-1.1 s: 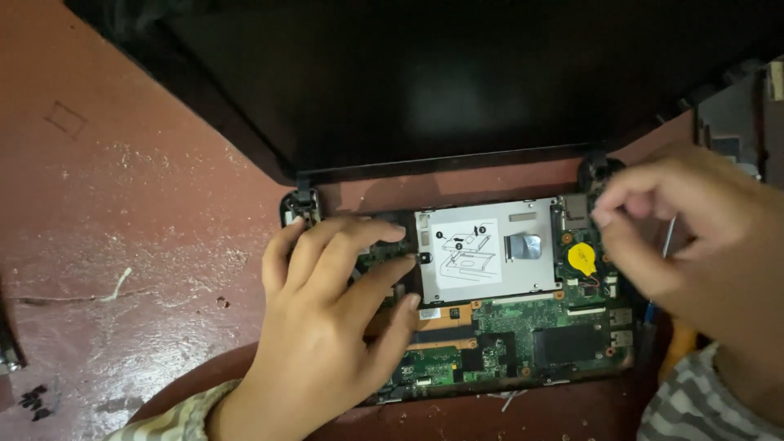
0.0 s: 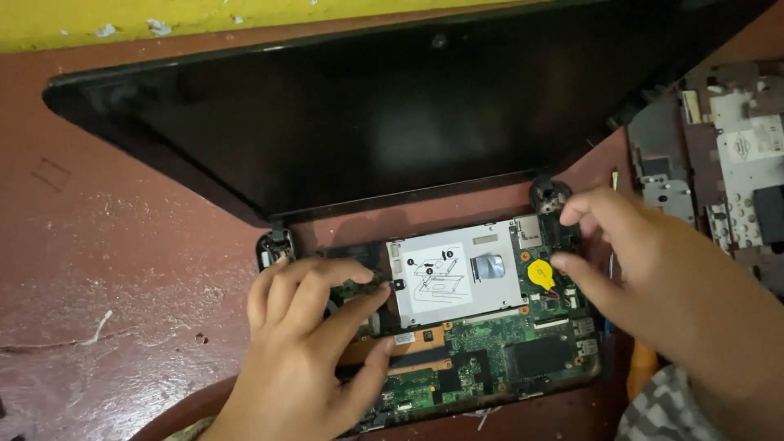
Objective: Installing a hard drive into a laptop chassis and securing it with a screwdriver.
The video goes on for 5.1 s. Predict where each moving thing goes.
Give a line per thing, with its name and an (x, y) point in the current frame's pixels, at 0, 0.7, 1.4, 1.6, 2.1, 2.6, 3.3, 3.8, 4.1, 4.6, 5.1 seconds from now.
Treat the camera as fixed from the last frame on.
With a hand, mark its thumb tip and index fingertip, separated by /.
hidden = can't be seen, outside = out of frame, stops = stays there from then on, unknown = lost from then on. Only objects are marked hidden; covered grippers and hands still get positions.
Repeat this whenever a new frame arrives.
yellow screwdriver with red cap: (642, 364) (642, 364) (642, 364) (642, 364) (659, 364) (694, 298) (764, 407) (735, 366) outside outside outside
left hand: (391, 339)/(385, 295) (397, 329)/(374, 285) (193, 371)/(175, 358) (174, 366)/(197, 342) (179, 356)/(202, 363) (184, 353)/(188, 364) (207, 361)/(216, 358) (231, 399)/(225, 403) outside outside outside
right hand: (564, 267)/(567, 223) (494, 270)/(518, 287) unknown

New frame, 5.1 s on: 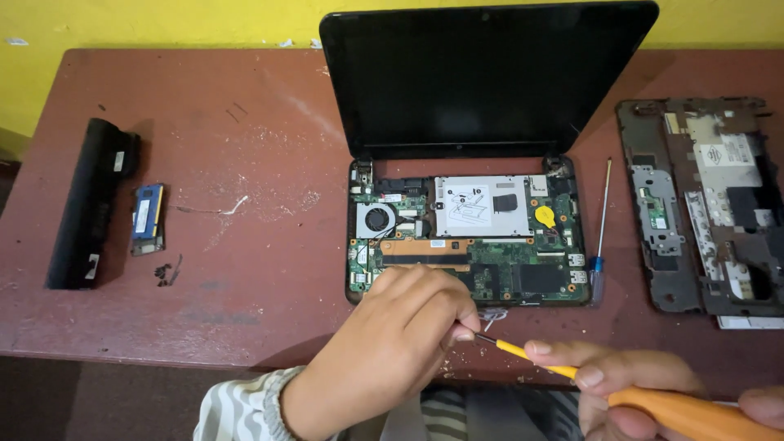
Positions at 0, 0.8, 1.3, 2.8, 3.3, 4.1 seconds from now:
yellow screwdriver with red cap: (643, 401) (657, 386) (720, 195) (562, 81) (579, 93) (578, 84)
tiny screw: (475, 333) (500, 326) hidden hidden hidden hidden
left hand: (461, 321)/(470, 327) (488, 320)/(498, 318) (492, 301)/(491, 216) (489, 320)/(497, 222) stops
right hand: (642, 408)/(620, 378) (658, 408)/(651, 370) (758, 234)/(778, 174) (567, 132)/(585, 94) (555, 134)/(562, 127) (553, 132)/(576, 99)

